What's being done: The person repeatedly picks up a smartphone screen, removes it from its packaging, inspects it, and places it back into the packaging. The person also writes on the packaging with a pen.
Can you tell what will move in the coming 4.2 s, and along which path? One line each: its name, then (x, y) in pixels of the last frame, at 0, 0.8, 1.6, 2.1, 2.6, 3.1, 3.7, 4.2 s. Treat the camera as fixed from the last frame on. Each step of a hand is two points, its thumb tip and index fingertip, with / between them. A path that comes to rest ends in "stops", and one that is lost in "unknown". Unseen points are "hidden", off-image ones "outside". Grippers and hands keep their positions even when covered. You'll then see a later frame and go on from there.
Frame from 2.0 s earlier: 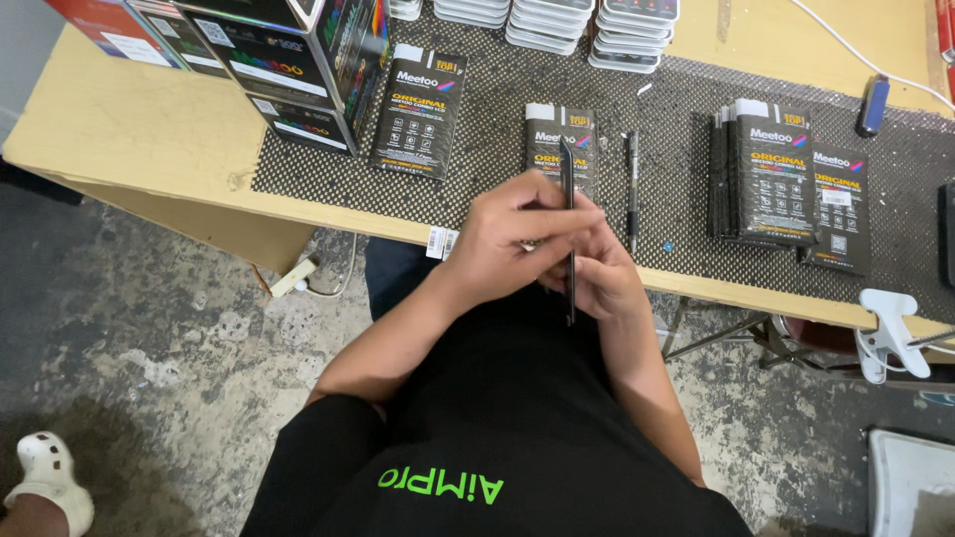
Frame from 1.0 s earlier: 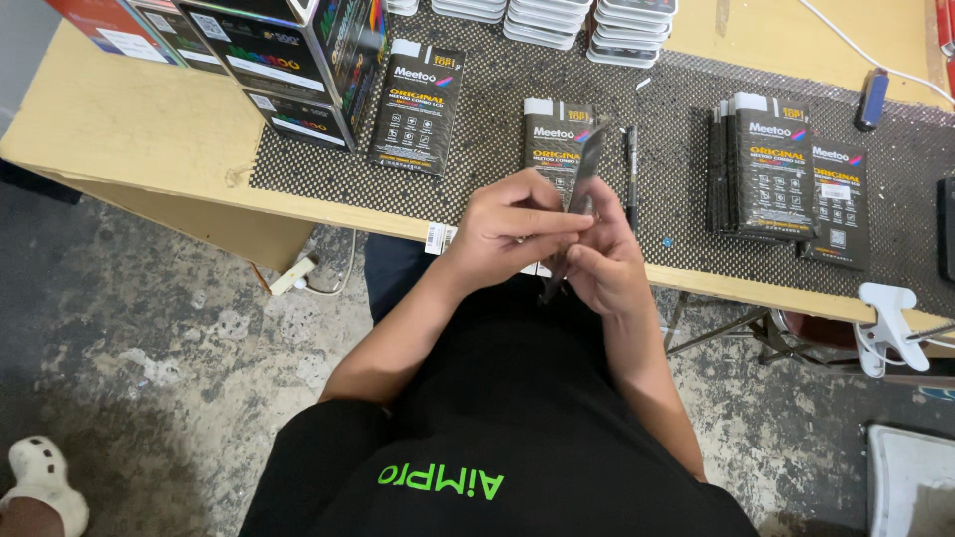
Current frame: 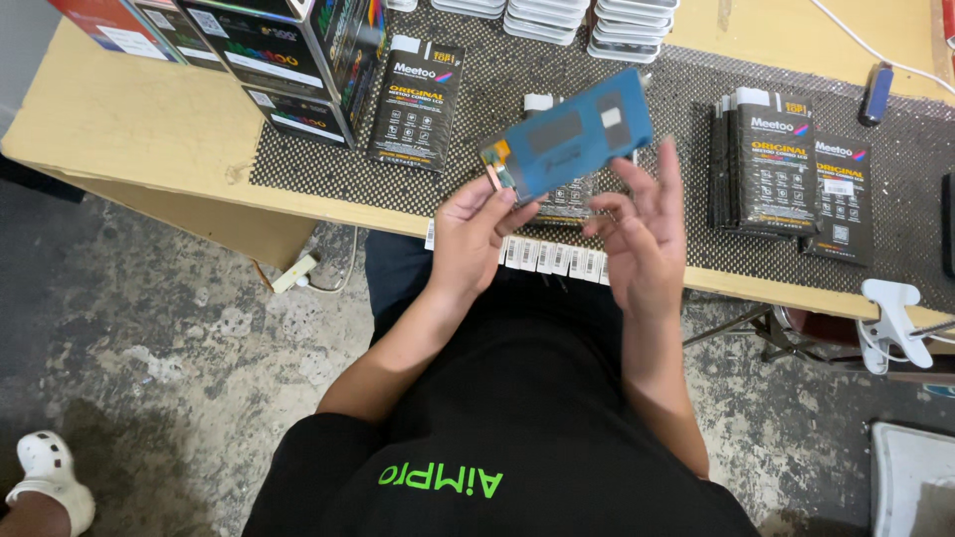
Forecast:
smartphone screen with blue back: (567, 139) (620, 190) (632, 217) (637, 249) (651, 210) (633, 189) (584, 142) (602, 178)
clear printed protective film: hidden hidden hidden hidden (651, 210) (633, 189) (545, 215) (585, 273)
left hand: (514, 200)/(517, 181) (560, 247)/(562, 216) (576, 284)/(588, 236) (564, 298)/(610, 264) (559, 257)/(569, 248) (562, 253)/(565, 239) (548, 219)/(536, 203) (520, 240)/(519, 189)
right hand: (630, 222)/(667, 150) (702, 206)/(724, 180) (722, 205)/(731, 183) (700, 220)/(717, 185) (730, 198)/(754, 198) (719, 177)/(719, 180) (554, 294)/(555, 291) (693, 291)/(692, 284)

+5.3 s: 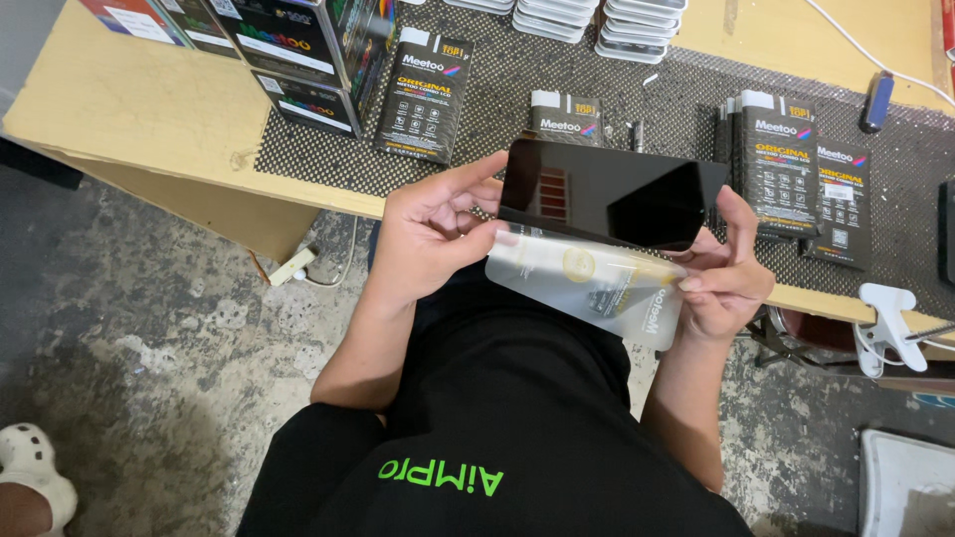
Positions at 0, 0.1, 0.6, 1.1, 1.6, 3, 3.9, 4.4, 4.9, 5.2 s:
smartphone screen with blue back: (612, 194) (611, 194) (612, 187) (613, 182) (615, 181) (604, 205) (613, 219) (612, 234) (597, 237) (588, 170)
clear printed protective film: (585, 279) (585, 279) (578, 269) (601, 224) (608, 187) (601, 207) (621, 192) (622, 203) (614, 235) (594, 168)
left hand: (508, 237)/(504, 167) (508, 237)/(504, 167) (504, 218)/(499, 153) (511, 211)/(506, 145) (517, 206)/(507, 129) (521, 199)/(536, 181) (537, 190)/(547, 192) (542, 205)/(552, 206) (536, 209)/(530, 231) (519, 171)/(521, 178)
right hand: (689, 301)/(687, 293) (687, 302)/(686, 294) (683, 299)/(685, 291) (693, 274)/(696, 265) (702, 236)/(719, 212) (692, 234)/(691, 234) (727, 215)/(727, 215) (733, 215)/(737, 217) (722, 262)/(722, 264) (739, 226)/(740, 236)

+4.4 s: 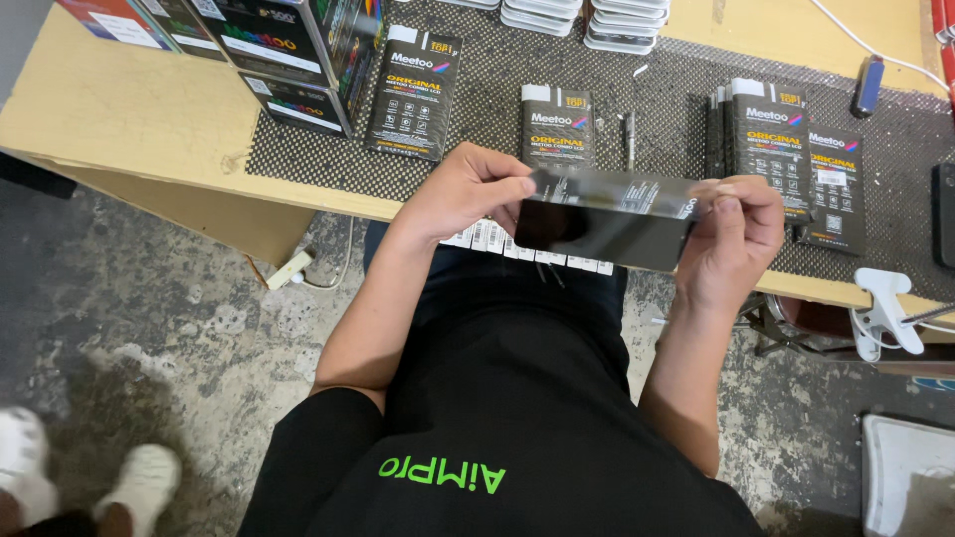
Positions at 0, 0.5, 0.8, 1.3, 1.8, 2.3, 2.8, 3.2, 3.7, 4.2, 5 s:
smartphone screen with blue back: (606, 224) (591, 227) (580, 160) (579, 80) (586, 107) (585, 105) (602, 120) (612, 126) (613, 126) (602, 123) (611, 144)
clear printed protective film: (615, 192) (608, 224) (586, 158) (561, 167) (589, 114) (585, 105) (602, 120) (612, 126) (613, 126) (602, 123) (611, 144)
left hand: (535, 196)/(545, 198) (529, 201)/(524, 223) (511, 163)/(513, 170) (543, 186)/(536, 142) (549, 203)/(549, 157) (545, 202)/(546, 156) (557, 214)/(557, 175) (562, 220)/(563, 180) (566, 218)/(568, 178) (559, 213)/(559, 174) (534, 194)/(554, 162)
right hand: (726, 201)/(731, 203) (716, 248)/(716, 250) (732, 212)/(734, 222) (550, 256)/(558, 254) (562, 228)/(549, 173) (661, 145)/(644, 110) (559, 201)/(561, 190) (598, 181)/(572, 186) (636, 169)/(573, 188) (620, 162)/(606, 150) (576, 202)/(592, 159)

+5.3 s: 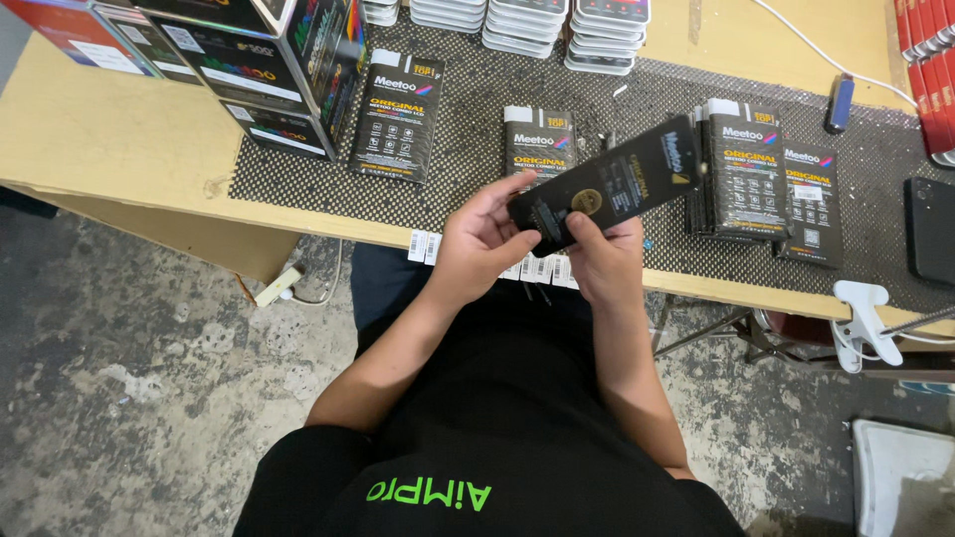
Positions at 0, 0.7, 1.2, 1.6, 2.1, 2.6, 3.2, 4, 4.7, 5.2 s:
smartphone screen with blue back: (604, 185) (602, 192) (599, 194) (606, 190) (615, 182) (523, 178) (530, 168) (625, 171) (575, 190) (528, 208)
black Meetoo screen package: (536, 149) (536, 149) (536, 149) (536, 149) (536, 149) (536, 149) (536, 149) (535, 175) (527, 225) (525, 202)
left hand: (542, 241)/(533, 180) (511, 207)/(526, 203) (517, 204)/(537, 195) (532, 207)/(542, 188) (517, 219)/(523, 162) (538, 215)/(557, 238) (536, 205)/(541, 190) (503, 230)/(533, 205) (505, 250)/(499, 176) (487, 244)/(491, 206)
right hand: (571, 223)/(576, 198) (562, 223)/(568, 207) (560, 223)/(568, 204) (570, 220)/(574, 199) (577, 222)/(582, 207) (532, 224)/(584, 166) (589, 221)/(611, 166) (693, 220)/(699, 191) (640, 216)/(644, 185) (579, 237)/(580, 211)

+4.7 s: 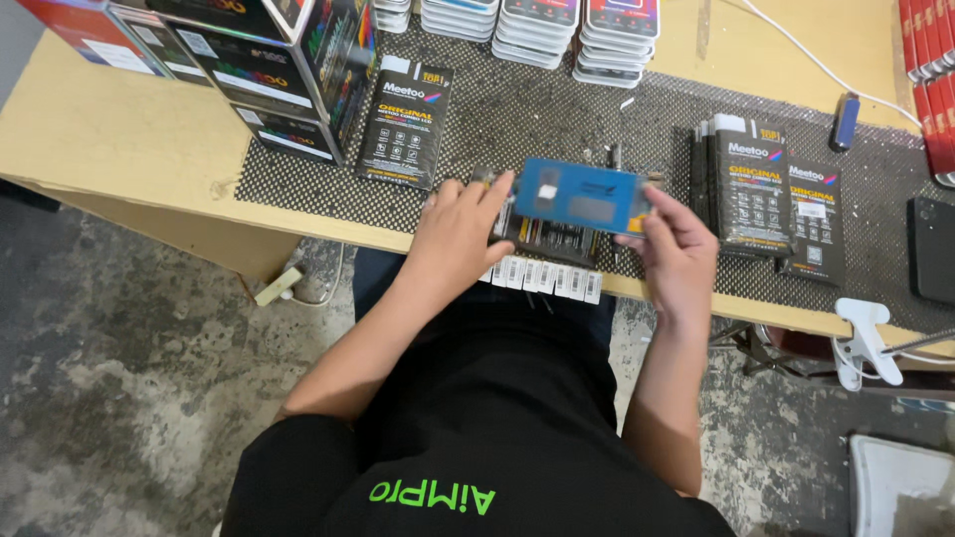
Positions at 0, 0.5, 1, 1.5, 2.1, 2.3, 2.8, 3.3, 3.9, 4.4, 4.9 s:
smartphone screen with blue back: (582, 197) (535, 213) (533, 203) stops
black Meetoo screen package: (534, 231) (530, 206) stops
black and clear pen: (615, 158) (615, 158) (615, 158) (615, 158) hidden hidden hidden hidden (615, 183) (668, 216) (617, 182)
white barcode sticker: (592, 286) (592, 286) (592, 286) (607, 277) (541, 217) stops
left hand: (510, 254)/(506, 181) (492, 249)/(497, 210) (500, 239)/(495, 202) (499, 244)/(498, 206) (501, 236)/(520, 220) (498, 239)/(528, 221) (505, 246)/(528, 231) (502, 239)/(531, 232) (496, 246)/(512, 222) (508, 257)/(517, 224) (525, 265)/(533, 229)
right hand: (646, 225)/(651, 194) (584, 244)/(587, 219) (595, 322)/(593, 330) (615, 294)/(607, 295) (543, 219)/(558, 218) (543, 218)/(558, 218) (542, 222)/(563, 219) (568, 224)/(597, 191) (625, 241)/(640, 229) (620, 216)/(630, 205) (554, 221)/(563, 206)

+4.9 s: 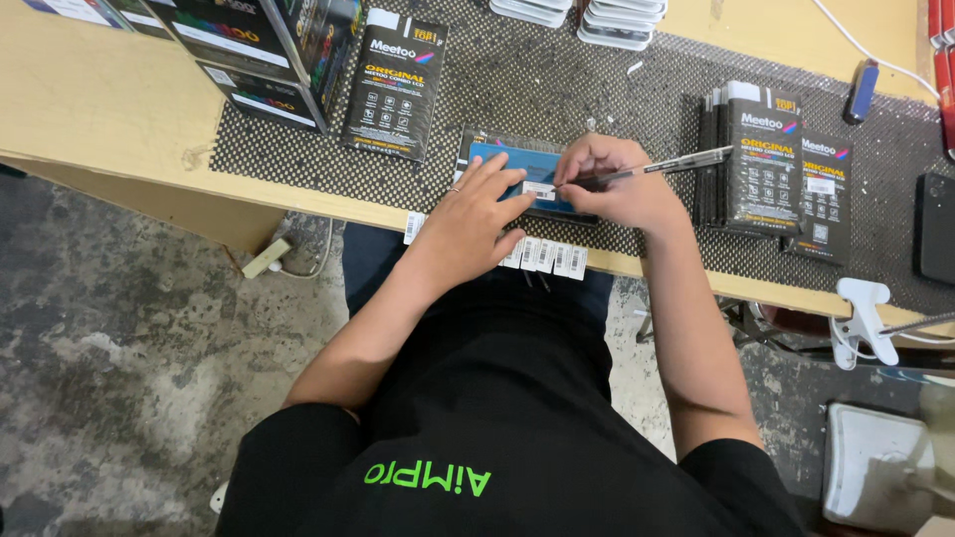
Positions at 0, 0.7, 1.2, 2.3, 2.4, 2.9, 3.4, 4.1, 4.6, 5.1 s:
smartphone screen with blue back: (531, 178) (531, 178) (531, 178) (531, 178) (531, 178) (531, 178) (531, 178) (531, 178) (533, 181) (583, 161)
black and clear pen: (645, 169) (653, 160) (639, 173) (639, 175) (637, 178) (675, 144) (647, 164) stops
white barcode sticker: (539, 191) (539, 191) (539, 191) (539, 191) (539, 191) (539, 191) (539, 191) (539, 191) (542, 193) (592, 186)
left hand: (525, 245)/(534, 206) (526, 243)/(537, 204) (526, 243)/(536, 204) (525, 243)/(534, 205) (525, 243)/(534, 205) (524, 241)/(529, 201) (495, 217)/(484, 169) (491, 215)/(484, 177) (532, 242)/(516, 167) (552, 230)/(566, 147)
right hand: (557, 199)/(567, 183) (570, 189)/(584, 180) (556, 202)/(568, 193) (555, 201)/(567, 194) (554, 201)/(567, 195) (594, 167)/(615, 184) (636, 198)/(655, 186) (627, 218)/(657, 186) (553, 233)/(574, 186) (587, 218)/(600, 166)

